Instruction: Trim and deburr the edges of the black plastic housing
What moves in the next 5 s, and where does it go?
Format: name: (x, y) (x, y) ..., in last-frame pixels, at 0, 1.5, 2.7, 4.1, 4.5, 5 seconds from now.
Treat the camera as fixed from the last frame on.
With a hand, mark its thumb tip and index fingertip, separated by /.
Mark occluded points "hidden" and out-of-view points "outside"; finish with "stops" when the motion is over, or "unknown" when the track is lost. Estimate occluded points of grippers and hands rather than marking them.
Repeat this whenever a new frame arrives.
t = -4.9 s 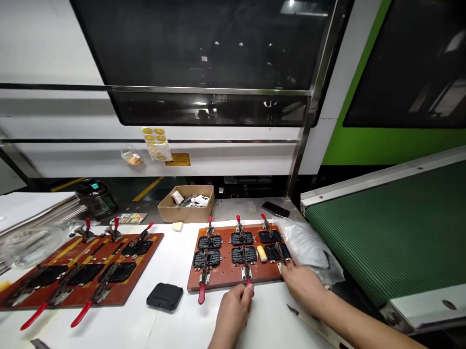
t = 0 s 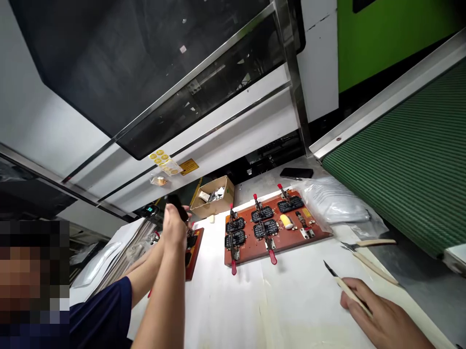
black plastic housing: (177, 207) outside outside outside (322, 348) outside
cream-handled utility knife: (348, 290) outside outside outside outside outside
left hand: (176, 205)/(189, 204) outside/(321, 340) outside/(326, 341) outside/(299, 312) outside/(302, 314) outside/(316, 329)
right hand: (349, 299)/(341, 290) outside outside outside/(330, 346) outside outside

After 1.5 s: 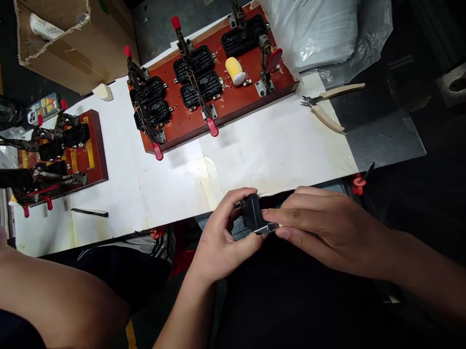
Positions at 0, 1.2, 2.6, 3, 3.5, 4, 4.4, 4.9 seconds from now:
black plastic housing: (251, 212) (254, 213) (246, 207) (255, 200) (247, 209) (249, 212) (264, 228) (213, 174)
cream-handled utility knife: (285, 224) (285, 224) (296, 196) (302, 200) (285, 221) (285, 218) (301, 167) (306, 128)
left hand: (265, 231)/(256, 194) (269, 232)/(261, 194) (266, 222)/(235, 178) (268, 219)/(239, 179) (265, 228)/(253, 187) (265, 231)/(254, 191) (284, 253)/(277, 202) (207, 178)/(188, 166)
right hand: (281, 233)/(263, 220) (282, 230)/(265, 220) (270, 206)/(263, 196) (271, 204)/(284, 214) (283, 226)/(261, 209) (281, 223)/(261, 209) (288, 166)/(282, 158) (282, 151)/(276, 140)

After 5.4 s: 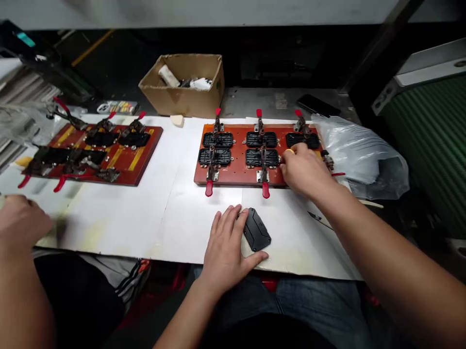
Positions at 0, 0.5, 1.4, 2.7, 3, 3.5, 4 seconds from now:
yellow cylindrical tool with white tip: (289, 153) (275, 235) (270, 233) (272, 222) (275, 228) (272, 215) (271, 215)
left hand: (263, 250)/(249, 210) (266, 251)/(253, 212) (271, 254)/(256, 213) (272, 256)/(257, 214) (273, 256)/(257, 214) (271, 253)/(257, 213) (270, 253)/(258, 214)
right hand: (283, 164)/(284, 162) (276, 242)/(268, 231) (273, 238)/(263, 236) (274, 226)/(266, 222) (274, 233)/(268, 228) (273, 227)/(272, 218) (263, 223)/(270, 215)

